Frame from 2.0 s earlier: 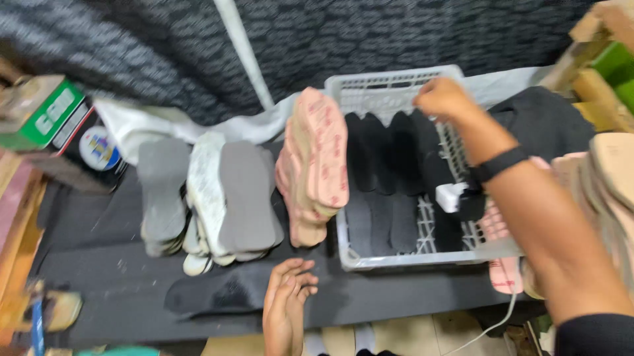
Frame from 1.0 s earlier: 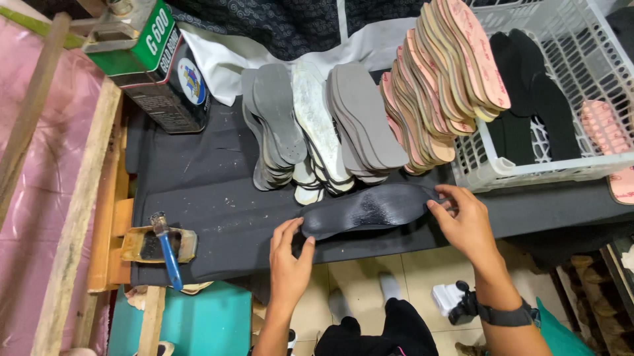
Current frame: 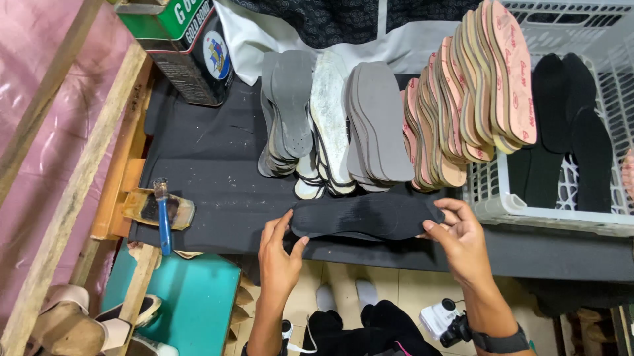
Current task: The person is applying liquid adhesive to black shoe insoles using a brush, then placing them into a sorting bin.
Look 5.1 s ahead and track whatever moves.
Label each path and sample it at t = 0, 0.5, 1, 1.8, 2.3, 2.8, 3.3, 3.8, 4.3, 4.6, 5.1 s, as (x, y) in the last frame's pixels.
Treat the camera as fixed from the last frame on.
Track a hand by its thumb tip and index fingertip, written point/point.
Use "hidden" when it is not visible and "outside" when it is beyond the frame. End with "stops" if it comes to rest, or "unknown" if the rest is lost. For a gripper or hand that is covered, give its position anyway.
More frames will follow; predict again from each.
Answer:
black shoe insole: (367, 216) (326, 232) (149, 291) (117, 287) (125, 278) (120, 278) (121, 279) (133, 277) (147, 278) (158, 282) (153, 284)
blue-handled glue brush: (163, 218) (163, 218) (163, 218) (162, 206) (163, 218) (161, 216) (164, 219) (151, 241) (143, 288) (149, 264) (159, 266)
left hand: (305, 240)/(290, 211) (260, 248)/(252, 230) (147, 296)/(161, 279) (102, 277)/(121, 267) (110, 271)/(127, 259) (99, 269)/(128, 255) (92, 275)/(132, 257) (103, 270)/(142, 253) (87, 276)/(157, 249) (102, 274)/(165, 249) (90, 273)/(162, 246)
right hand: (427, 224)/(434, 206) (387, 217)/(385, 204) (170, 232)/(167, 229) (136, 224)/(128, 218) (136, 232)/(131, 224) (137, 231)/(131, 226) (139, 234)/(133, 231) (118, 255)/(110, 250) (122, 306)/(97, 303) (127, 289)/(104, 276) (130, 287)/(115, 281)

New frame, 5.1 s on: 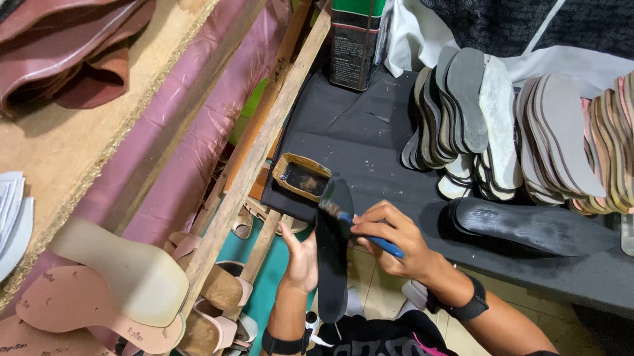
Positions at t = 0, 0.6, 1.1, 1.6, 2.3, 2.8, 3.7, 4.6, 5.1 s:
black shoe insole: (333, 247) (333, 237) (339, 224) (338, 218) (332, 210) (339, 216) (339, 207) (350, 202) (353, 197)
blue-handled glue brush: (361, 229) (370, 267) (370, 253) (375, 268) (374, 295) (366, 283) (390, 311) (408, 307) (413, 314)
left hand: (276, 224)/(341, 213) (288, 205)/(342, 202) (322, 199)/(356, 196) (316, 194)/(354, 192) (308, 185)/(347, 182) (315, 194)/(358, 190) (313, 188)/(358, 182) (321, 183)/(369, 178) (325, 179)/(372, 172)
right hand: (358, 243)/(355, 233) (369, 283)/(365, 274) (371, 265)/(367, 258) (372, 285)/(371, 278) (373, 308)/(371, 303) (371, 299)/(362, 289) (389, 328)/(385, 319) (406, 317)/(405, 310) (407, 327)/(407, 321)

